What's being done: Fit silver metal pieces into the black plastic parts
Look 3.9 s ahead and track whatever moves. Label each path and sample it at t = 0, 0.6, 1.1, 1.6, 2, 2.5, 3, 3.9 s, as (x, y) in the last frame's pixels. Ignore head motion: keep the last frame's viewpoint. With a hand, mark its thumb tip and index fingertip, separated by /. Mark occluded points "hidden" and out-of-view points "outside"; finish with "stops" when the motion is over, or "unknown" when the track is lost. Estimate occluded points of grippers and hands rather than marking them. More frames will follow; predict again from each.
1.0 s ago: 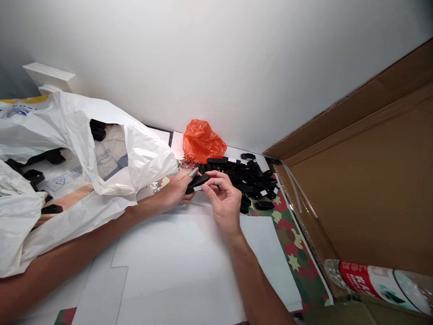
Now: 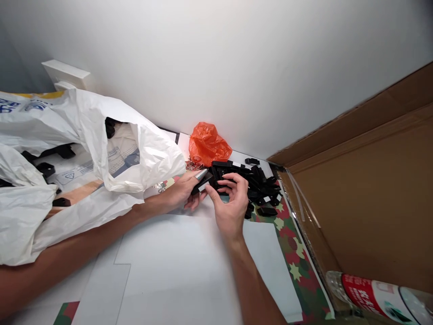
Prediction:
black plastic part with white label: (204, 183) (188, 175) (186, 175) (192, 180) (192, 173) (196, 178) (195, 177) (192, 180)
silver cylindrical metal tool: (201, 175) (189, 164) (185, 166) (192, 168) (201, 180) (204, 187) (203, 183) (204, 187)
small silver metal clip: hidden hidden hidden (203, 182) (208, 190) (211, 192) (209, 192) (205, 195)
left hand: (208, 173)/(203, 186) (195, 168)/(191, 170) (192, 169)/(191, 180) (198, 170)/(197, 175) (207, 178)/(200, 179) (211, 185)/(209, 181) (208, 186)/(203, 190) (206, 186)/(197, 196)
right hand: (210, 184)/(222, 178) (206, 177)/(202, 173) (200, 172)/(195, 175) (204, 182)/(204, 186) (209, 186)/(211, 188) (212, 185)/(211, 187) (210, 187)/(211, 190) (207, 193)/(206, 198)

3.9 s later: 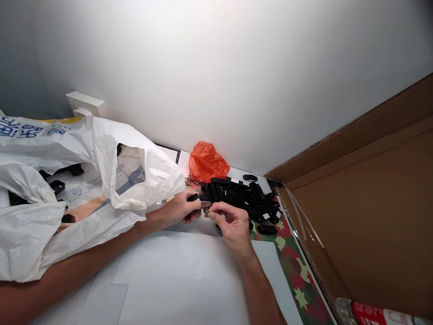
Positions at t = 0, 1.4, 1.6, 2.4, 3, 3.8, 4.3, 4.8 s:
silver cylindrical metal tool: (205, 204) (205, 202) (204, 199) (203, 201) (196, 186) (198, 188) (204, 194) hidden
small silver metal clip: (206, 212) (212, 207) (211, 206) (208, 208) (209, 207) (215, 205) (219, 201) (217, 201)
left hand: (207, 203)/(198, 213) (207, 201)/(209, 203) (207, 200)/(203, 206) (205, 202)/(202, 204) (202, 184)/(205, 199) (207, 184)/(204, 200) (210, 191)/(208, 204) unknown
right hand: (208, 210)/(208, 215) (217, 205)/(213, 208) (218, 205)/(212, 208) (217, 207)/(212, 211) (214, 207)/(212, 210) (217, 206)/(219, 212) (221, 203)/(222, 205) (221, 203)/(221, 204)

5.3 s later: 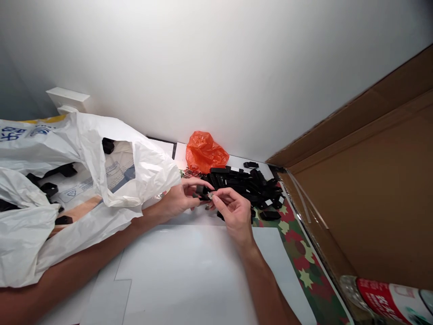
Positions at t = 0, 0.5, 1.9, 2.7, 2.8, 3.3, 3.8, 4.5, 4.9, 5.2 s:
black plastic part with white label: (202, 191) (205, 195) (203, 197) (201, 197) (200, 198) (201, 199) (201, 202) (203, 198) (200, 190) (200, 191)
left hand: (207, 202)/(212, 190) (209, 203)/(216, 193) (198, 205)/(216, 196) (197, 204)/(215, 200) (197, 205)/(215, 200) (197, 207)/(212, 204) (197, 210)/(203, 209) (195, 203)/(210, 196) (208, 192)/(211, 195) (210, 194)/(210, 198)
right hand: (213, 196)/(213, 198) (215, 195)/(215, 197) (211, 196)/(209, 200) (206, 197)/(205, 202) (206, 198)/(204, 202) (203, 200)/(204, 204) (201, 200)/(205, 198) (205, 196)/(209, 193) (215, 190)/(206, 185) (214, 191)/(204, 186)

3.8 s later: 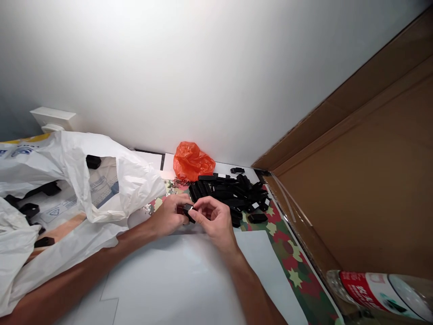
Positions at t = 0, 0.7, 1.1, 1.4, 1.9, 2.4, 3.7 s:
black plastic part with white label: (189, 212) (191, 209) (187, 201) (187, 202) (187, 206) (183, 207) (187, 207)
silver cylindrical metal tool: hidden hidden (189, 205) (192, 206) (192, 212) stops
left hand: (186, 221)/(191, 219) (184, 214)/(198, 206) (195, 202)/(198, 205) (197, 204)/(197, 208) (197, 211)/(191, 210) (194, 214)/(186, 211) (199, 213)/(189, 214)
right hand: (188, 210)/(192, 208) (192, 206)/(197, 203) (201, 200)/(193, 195) (200, 201)/(191, 197) (203, 201)/(189, 200) (194, 208)/(185, 204) (198, 204)/(197, 214)

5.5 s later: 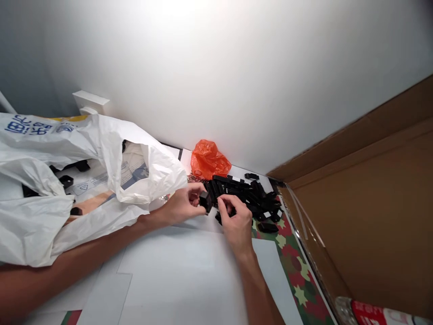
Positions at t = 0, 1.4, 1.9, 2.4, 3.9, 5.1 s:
black plastic part with white label: (204, 203) (200, 226) (201, 224) (201, 212) (206, 215) (207, 199)
left hand: (203, 211)/(203, 203) (201, 225)/(196, 225) (201, 223)/(195, 223) (202, 209)/(201, 215) (204, 208)/(202, 216) (210, 203)/(215, 200)
right hand: (220, 199)/(217, 202) (182, 181)/(181, 182) (185, 185)/(180, 188) (190, 179)/(190, 182) (213, 218)/(213, 220) (215, 202)/(214, 199)

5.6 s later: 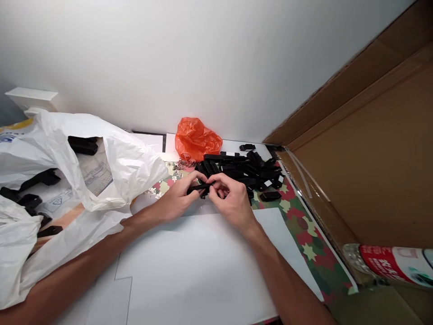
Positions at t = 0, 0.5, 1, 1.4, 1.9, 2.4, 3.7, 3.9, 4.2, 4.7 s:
left hand: (200, 192)/(210, 185) (202, 194)/(211, 185) (199, 192)/(210, 183) (199, 191)/(210, 184) (195, 190)/(207, 184) (200, 193)/(207, 186) (208, 188)/(204, 194) (208, 188)/(205, 193) (207, 189)/(203, 194) (204, 191)/(202, 194)

